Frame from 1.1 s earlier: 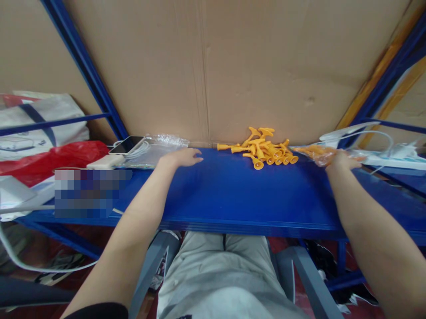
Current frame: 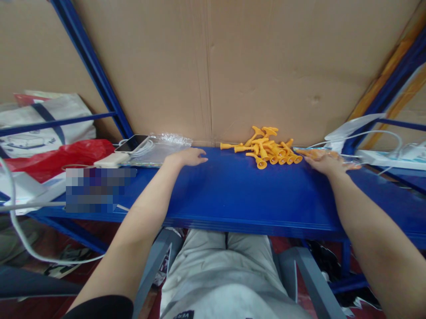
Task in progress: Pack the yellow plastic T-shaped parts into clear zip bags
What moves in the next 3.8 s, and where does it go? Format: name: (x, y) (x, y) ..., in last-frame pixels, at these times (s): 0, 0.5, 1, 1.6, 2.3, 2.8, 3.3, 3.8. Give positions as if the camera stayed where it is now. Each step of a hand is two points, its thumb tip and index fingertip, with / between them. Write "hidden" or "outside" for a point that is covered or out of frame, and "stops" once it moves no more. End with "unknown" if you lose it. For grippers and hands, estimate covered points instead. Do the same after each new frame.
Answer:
filled clear bag of yellow parts: (328, 158) (337, 160) (347, 163) (340, 162) stops
left hand: (207, 160)/(206, 154) (207, 159)/(206, 154) (199, 156)/(196, 151) (179, 158)/(173, 153) (176, 152)/(174, 149) (179, 157)/(175, 154) (176, 159)/(174, 154) (175, 152)/(175, 148)

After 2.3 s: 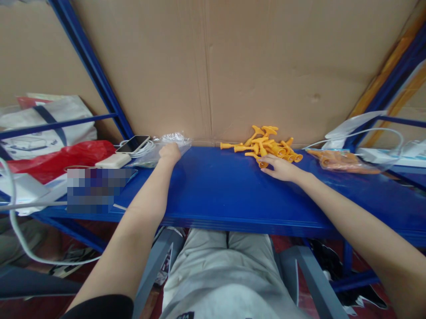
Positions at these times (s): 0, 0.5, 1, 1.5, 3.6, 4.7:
clear zip bag with colorful header: (162, 150) (163, 151) (162, 150) (162, 151) (211, 160) (219, 160)
left hand: (176, 152)/(174, 149) (179, 157)/(175, 154) (176, 159)/(174, 154) (175, 152)/(175, 148) (185, 150)/(177, 151) (212, 165)/(207, 157)
right hand: (261, 168)/(254, 162) (261, 168)/(254, 162) (261, 168)/(254, 162) (262, 168)/(253, 162) (262, 168)/(257, 164) (267, 150)/(270, 154)

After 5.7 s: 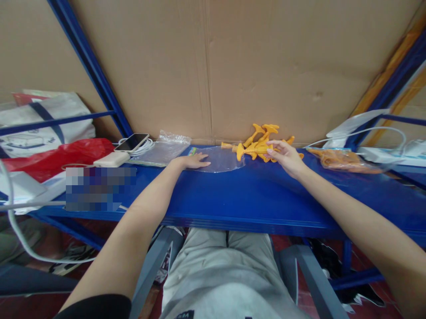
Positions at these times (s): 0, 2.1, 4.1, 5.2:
yellow T-shaped part: (252, 152) (215, 160) (207, 166) (207, 166)
left hand: (210, 163)/(207, 155) (201, 150)/(203, 152) unknown
right hand: (266, 150)/(265, 144) (228, 166)/(224, 163) (223, 163)/(221, 163) (247, 157)/(250, 153)

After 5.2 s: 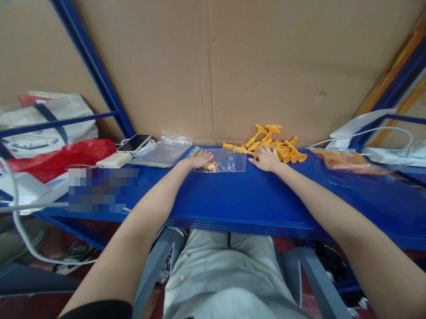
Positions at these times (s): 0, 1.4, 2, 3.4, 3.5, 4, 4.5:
yellow T-shaped part: hidden (253, 145) (241, 156) (222, 159) (221, 159) (219, 158) hidden
left hand: (212, 155)/(211, 152) (210, 156)/(208, 153) (211, 156)/(210, 153) (207, 142)/(212, 143) (209, 143)/(213, 146) stops
right hand: (249, 158)/(252, 153) (254, 153)/(252, 151) (243, 148)/(240, 148) (229, 161)/(223, 159) (227, 161)/(221, 158) (232, 161)/(226, 157) unknown

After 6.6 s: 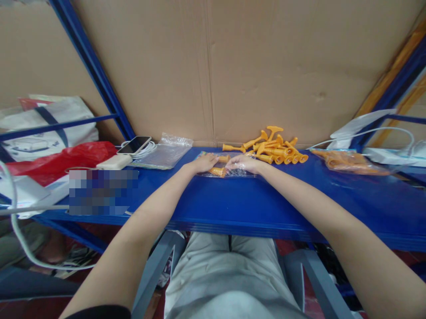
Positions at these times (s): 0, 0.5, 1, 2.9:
right hand: (224, 169)/(227, 171) (223, 165)/(227, 166) (226, 164)/(229, 161) (254, 140)/(251, 127)

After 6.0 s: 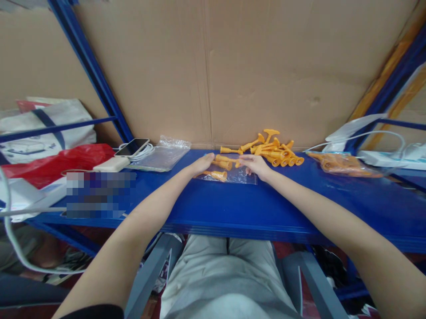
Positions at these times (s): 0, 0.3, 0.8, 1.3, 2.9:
yellow T-shaped part: (230, 151) (230, 151) (230, 151) (230, 151) (246, 151)
left hand: (215, 153)/(219, 155) (217, 154)/(223, 157) (222, 163)/(223, 161) (222, 165)/(219, 167) (221, 163)/(220, 167)
right hand: (239, 161)/(238, 158) (237, 165)/(241, 161) (238, 166)/(237, 162) (253, 148)/(247, 149) (266, 145)/(266, 146)

